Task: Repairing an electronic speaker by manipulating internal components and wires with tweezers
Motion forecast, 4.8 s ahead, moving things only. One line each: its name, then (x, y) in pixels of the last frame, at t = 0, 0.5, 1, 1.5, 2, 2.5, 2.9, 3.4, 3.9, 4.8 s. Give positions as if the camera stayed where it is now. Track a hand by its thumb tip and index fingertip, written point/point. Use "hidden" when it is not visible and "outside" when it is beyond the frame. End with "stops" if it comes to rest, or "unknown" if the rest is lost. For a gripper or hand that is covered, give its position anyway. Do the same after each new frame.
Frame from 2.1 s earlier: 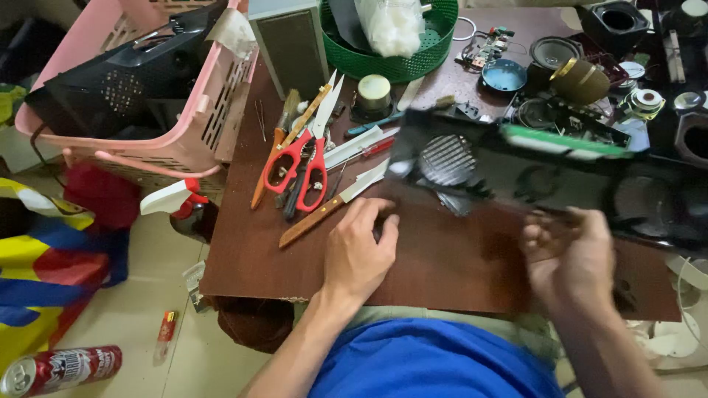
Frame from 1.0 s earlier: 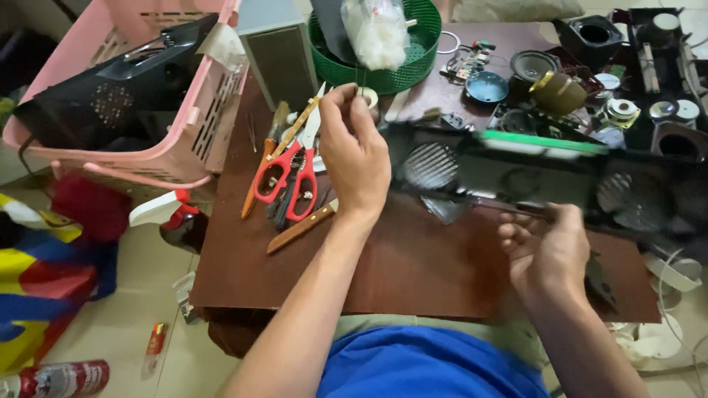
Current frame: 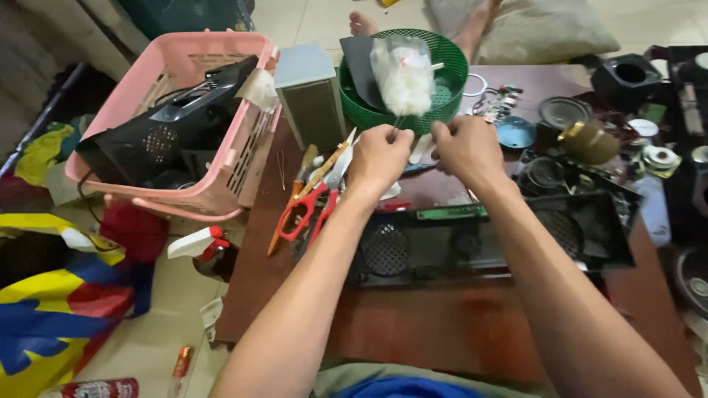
metal tweezers: (396, 126) (401, 104) (401, 100) (379, 101) (388, 109) (405, 99) (411, 96) (402, 102) (393, 85) (411, 261)
clear plastic bag of cotton wool: (403, 75) (409, 56) (420, 59) (379, 62) (391, 67) (421, 64) (424, 59) (428, 73) (395, 69) (379, 95)
left hand: (408, 136)/(406, 147) (417, 95)/(417, 125) (429, 95)/(412, 117) (395, 91)/(390, 114) (413, 97)/(398, 119) (431, 87)/(415, 114) (434, 85)/(421, 113) (424, 95)/(416, 122) (408, 75)/(418, 97) (437, 271)/(437, 258)
right hand: (433, 132)/(435, 152) (422, 104)/(425, 116) (421, 116)/(417, 128) (427, 107)/(417, 126) (411, 115)/(403, 135) (437, 107)/(429, 127) (434, 105)/(429, 131) (430, 117)/(420, 137) (461, 128)/(446, 145) (456, 263)/(435, 249)

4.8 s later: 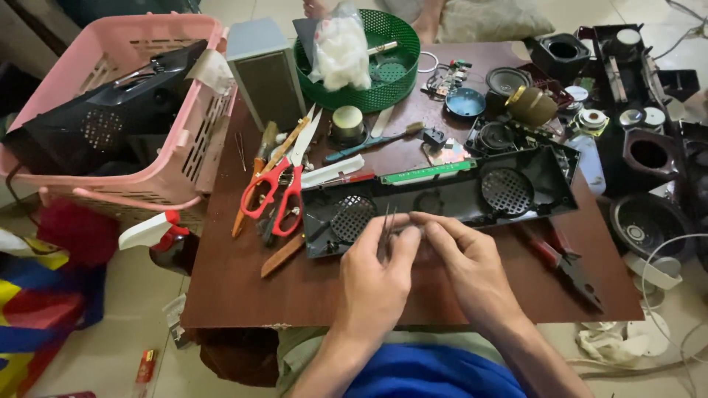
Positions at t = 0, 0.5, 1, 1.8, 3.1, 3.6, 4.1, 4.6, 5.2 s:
metal tweezers: (387, 230) (395, 232) (397, 235) (400, 245) (406, 245) (407, 249) (412, 252) (371, 219) (219, 220)
small white cotton wad: hidden (434, 230) (434, 232) (436, 232) (426, 232) (421, 237) (422, 241) (376, 200) (200, 193)
left hand: (411, 236)/(412, 225) (393, 252)/(406, 245) (387, 246)/(405, 256) (388, 253)/(397, 272) (396, 253)/(403, 270) (394, 257)/(405, 263) (403, 258)/(408, 272) (363, 230)/(384, 238) (190, 214)/(211, 236)
right hand: (431, 230)/(411, 219) (444, 234)/(435, 237) (441, 238)/(428, 222) (436, 240)/(426, 216) (431, 237)/(423, 222) (423, 246)/(419, 228) (425, 248)/(419, 234) (396, 276)/(390, 282) (233, 248)/(241, 243)

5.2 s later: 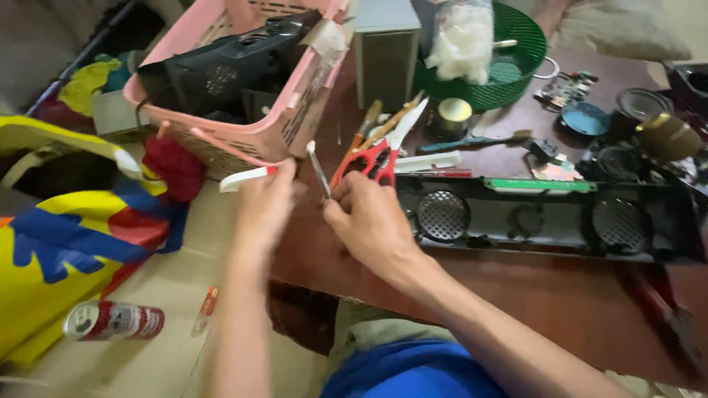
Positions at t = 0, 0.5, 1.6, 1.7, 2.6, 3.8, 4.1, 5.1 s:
metal tweezers: (321, 177) (304, 200) (312, 197) (311, 197) (312, 197) (410, 220) (461, 212) (389, 200)
small white cotton wad: (311, 146) (297, 171) (305, 167) (305, 169) (306, 169) (412, 170) (464, 174) hidden
spray bottle with white and red trigger: (252, 182) (259, 184) (267, 181) (266, 181) (269, 182) (274, 197) stops
left hand: (290, 164)/(299, 190) (290, 182)/(241, 184) (281, 185)/(253, 185) (286, 182)/(252, 182) (288, 185)/(254, 185) (391, 213)/(418, 187) (450, 236)/(468, 218) (401, 194)/(403, 191)
right hand: (328, 207)/(333, 205) (311, 229)/(313, 227) (314, 225)/(317, 223) (315, 225)/(317, 223) (316, 225)/(318, 224) (416, 230)/(409, 232) (461, 235)/(454, 242) (444, 245)/(456, 226)

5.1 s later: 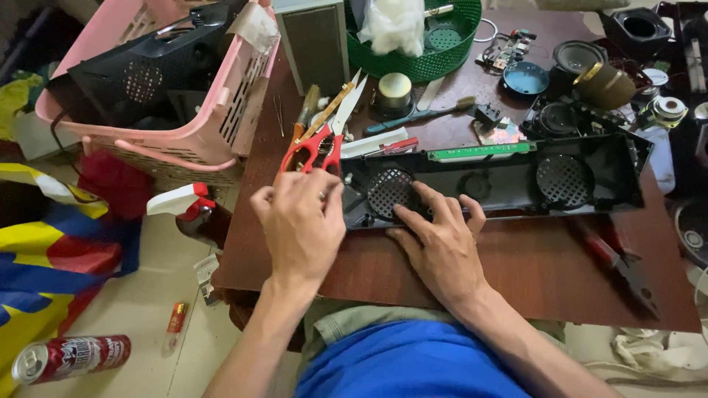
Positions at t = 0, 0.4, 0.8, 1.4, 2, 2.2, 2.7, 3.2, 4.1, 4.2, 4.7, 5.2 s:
metal tweezers: (325, 195) (348, 218) (334, 185) (332, 185) (337, 187) (340, 187) hidden hidden (337, 189) stops
small white cotton wad: hidden hidden (350, 164) (352, 165) (349, 170) (348, 173) (356, 181) (349, 172) (364, 177) (366, 178) (365, 185) (365, 188)
left hand: (337, 186)/(338, 183) (363, 205)/(367, 206) (340, 180)/(345, 182) (339, 177)/(340, 177) (342, 179)/(344, 179) (344, 188)/(345, 187) (353, 197)/(356, 197) (344, 190)/(344, 189) (349, 192)/(345, 188) (350, 192)/(348, 188) stops

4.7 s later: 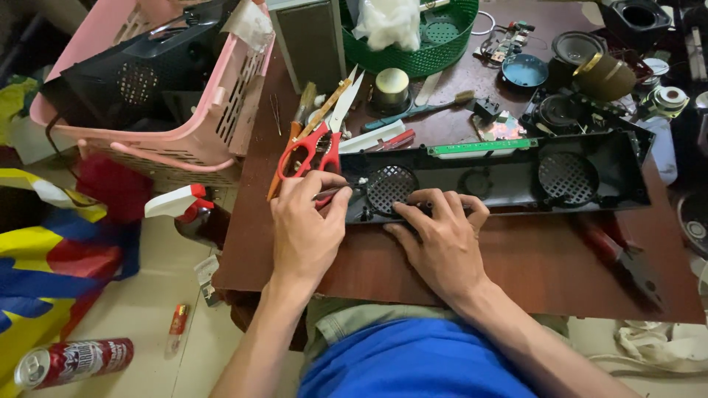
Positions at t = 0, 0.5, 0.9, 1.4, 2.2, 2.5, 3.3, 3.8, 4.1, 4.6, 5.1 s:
metal tweezers: (332, 192) (334, 190) (332, 189) (330, 193) (327, 214) (326, 219) (324, 216) (322, 215) (326, 215) (327, 221) (330, 202)
small white cotton wad: (363, 180) (364, 183) (363, 179) (360, 178) (347, 187) (350, 185) (351, 208) (360, 197) (360, 196) (365, 213) (362, 208)
left hand: (350, 192)/(346, 186) (353, 188)/(349, 185) (347, 185)/(347, 183) (347, 190)/(346, 187) (339, 202)/(345, 202) (340, 207)/(344, 207) (338, 231)/(344, 227) (330, 219)/(330, 212) (342, 216)/(341, 209) (349, 219)/(349, 218) (347, 205)/(344, 200)

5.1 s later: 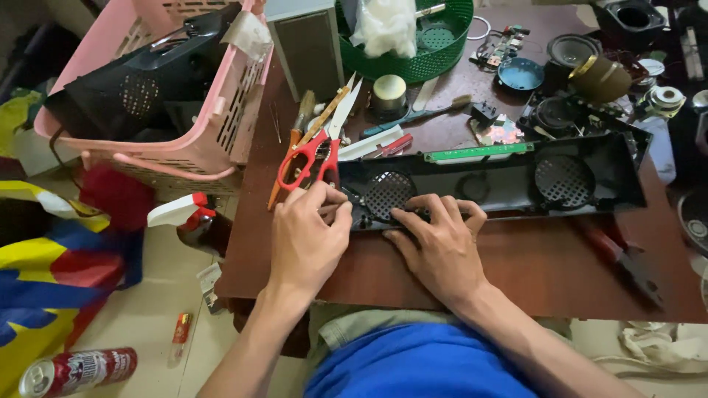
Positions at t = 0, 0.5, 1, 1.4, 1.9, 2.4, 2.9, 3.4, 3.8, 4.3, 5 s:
metal tweezers: (331, 208) (332, 205) (340, 230) (336, 224) (334, 223) (329, 218) (326, 199) (320, 191) (324, 217) (325, 222) (334, 234)
small white cotton wad: (362, 214) (359, 210) (356, 205) (346, 192) (348, 197) (346, 199) (345, 183) (345, 181) (354, 194) (359, 205) (352, 218)
left hand: (348, 210)/(344, 206) (357, 210)/(352, 207) (352, 219)/(353, 224) (341, 206)/(346, 212) (342, 206)/(343, 213) (340, 208)/(337, 211) (339, 192)/(336, 193) (337, 187)/(332, 187) (340, 204)/(340, 208) (349, 217)/(346, 216) (347, 231)/(343, 230)

